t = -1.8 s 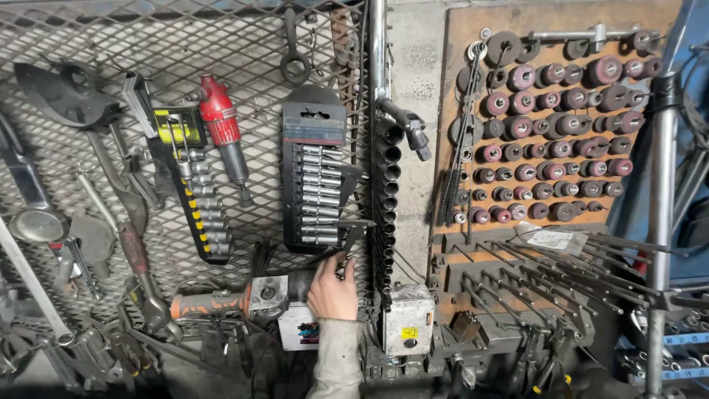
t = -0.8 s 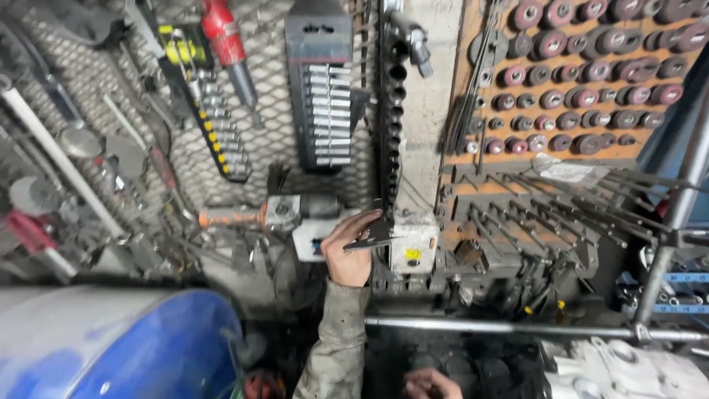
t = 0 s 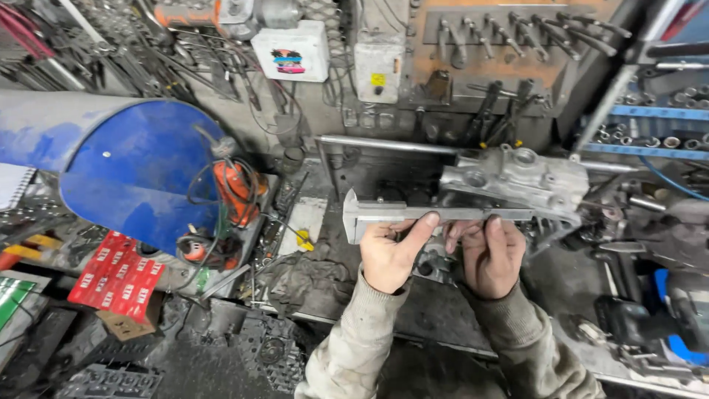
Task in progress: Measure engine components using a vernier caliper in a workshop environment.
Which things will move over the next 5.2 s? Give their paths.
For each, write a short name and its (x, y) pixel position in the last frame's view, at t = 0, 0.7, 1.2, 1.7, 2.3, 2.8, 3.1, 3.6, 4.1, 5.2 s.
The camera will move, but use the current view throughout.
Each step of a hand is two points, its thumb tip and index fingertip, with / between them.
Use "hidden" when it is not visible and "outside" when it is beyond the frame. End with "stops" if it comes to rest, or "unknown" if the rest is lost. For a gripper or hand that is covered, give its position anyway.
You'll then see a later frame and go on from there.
steel vernier caliper: (432, 215) (422, 285) (284, 366) (314, 328) (295, 318) (410, 365) (545, 381) outside outside outside
dirty brownish rag: (305, 286) (305, 286) (308, 283) (306, 281) (327, 297) (336, 289) (336, 289) (336, 289) (336, 289) hidden
left hand: (431, 220)/(426, 217) (365, 310)/(377, 306) (258, 397)/(278, 391) (271, 342)/(286, 351) (228, 361)/(264, 351) (341, 373)/(366, 378) (499, 356)/(506, 368) (538, 390)/outside outside outside
right hand: (501, 223)/(468, 230) (455, 272)/(442, 283) (354, 312)/(359, 293) (355, 303)/(362, 293) (361, 325)/(353, 307) (474, 361)/(451, 340) (603, 393)/(590, 388) outside outside outside

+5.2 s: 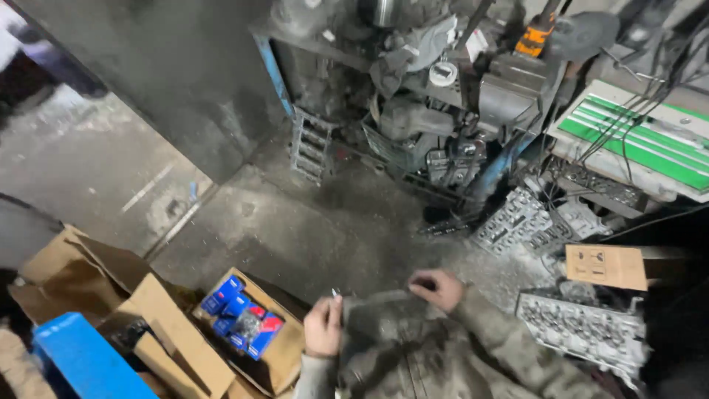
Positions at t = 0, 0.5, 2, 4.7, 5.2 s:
steel vernier caliper: (374, 297) (354, 120) (412, 127) hidden outside
light grey wiping cloth: (393, 69) (393, 69) (406, 160) hidden outside
left hand: (337, 298)/(337, 308) (326, 112)/(323, 120) (422, 115)/(419, 118) unknown
right hand: (414, 288)/(411, 286) (386, 94)/(390, 91) (408, 139)/(414, 144) unknown

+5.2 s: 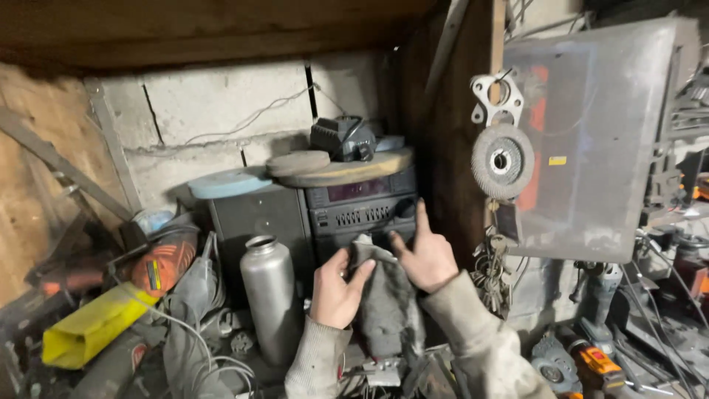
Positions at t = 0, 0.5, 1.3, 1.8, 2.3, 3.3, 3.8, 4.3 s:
steel vernier caliper: (371, 253) (370, 250) (357, 271) outside hidden hidden hidden hidden
light grey wiping cloth: (388, 299) (387, 296) (375, 307) outside hidden hidden hidden hidden
left hand: (374, 262)/(362, 257) (368, 260)/(357, 263) (345, 281)/(343, 273) outside unknown
right hand: (395, 233)/(422, 201) (402, 239)/(408, 198) (389, 237)/(408, 203) outside unknown

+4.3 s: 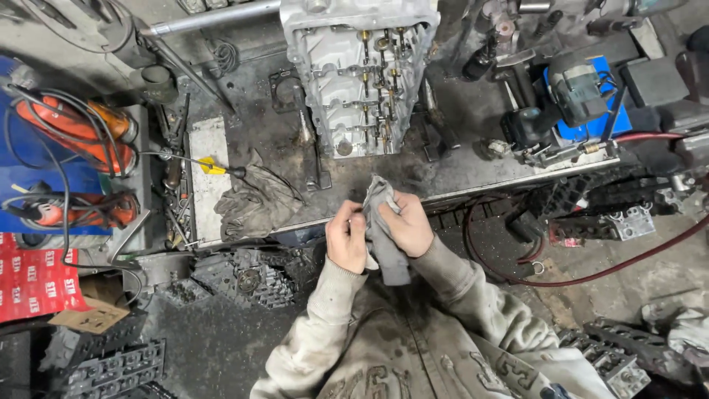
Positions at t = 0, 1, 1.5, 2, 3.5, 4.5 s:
steel vernier caliper: (379, 216) (367, 179) (348, 178) (314, 173) (398, 187) (492, 136)
light grey wiping cloth: (384, 229) (369, 209) (377, 218) (372, 211) (437, 165) (437, 165)
left hand: (362, 212)/(361, 213) (345, 170)/(343, 173) (309, 158)/(314, 156) (272, 161)/(282, 158) (365, 185)/(367, 178) (410, 171)/(410, 163)
right hand: (380, 206)/(372, 204) (375, 186)/(368, 187) (363, 201)/(369, 207) (357, 198)/(366, 201) (405, 205)/(413, 190) (468, 168)/(512, 121)

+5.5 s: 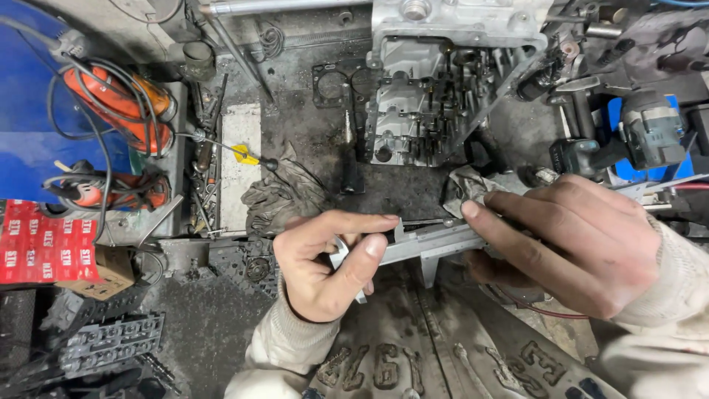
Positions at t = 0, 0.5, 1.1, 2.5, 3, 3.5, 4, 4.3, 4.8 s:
steel vernier caliper: (471, 234) (333, 298) outside outside outside outside outside outside outside
left hand: (379, 240)/(387, 222) (269, 353)/(270, 328) outside outside outside outside outside outside outside
right hand: (473, 254)/(470, 208) (341, 296)/(302, 285) outside outside outside outside outside outside outside

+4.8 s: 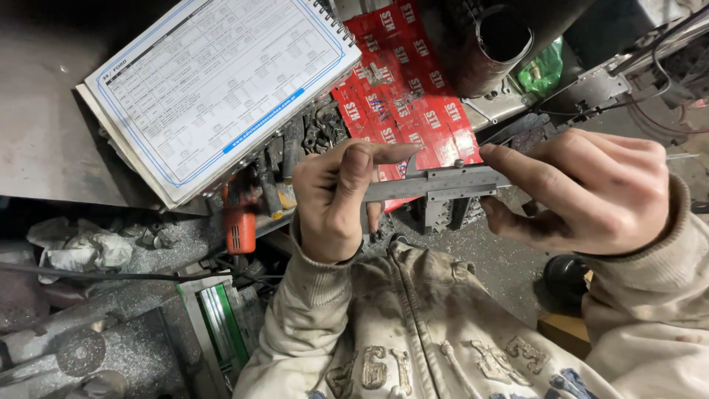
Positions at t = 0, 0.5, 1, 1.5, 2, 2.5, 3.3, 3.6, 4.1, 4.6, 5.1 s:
steel vernier caliper: (487, 178) (497, 198) (509, 227) (588, 229) (466, 240) (411, 243) (392, 268) (395, 269) (393, 269) (396, 266) (404, 266)
left hand: (357, 150)/(404, 160) (387, 177)/(394, 160) (394, 214)/(401, 215) (476, 235)/(476, 232) (359, 250)/(371, 246) (304, 251)/(322, 246) (311, 290)/(304, 276) (312, 289)/(304, 280) (312, 288)/(308, 280) (316, 288)/(309, 278) (324, 289)/(318, 277)
right hand: (493, 189)/(490, 146) (498, 215)/(495, 170) (503, 247)/(506, 208) (572, 242)/(575, 210) (466, 246)/(454, 217) (421, 258)/(405, 221) (409, 268)/(390, 248) (411, 269)/(392, 251) (410, 270)/(393, 250) (410, 270)/(394, 247) (421, 267)/(406, 245)

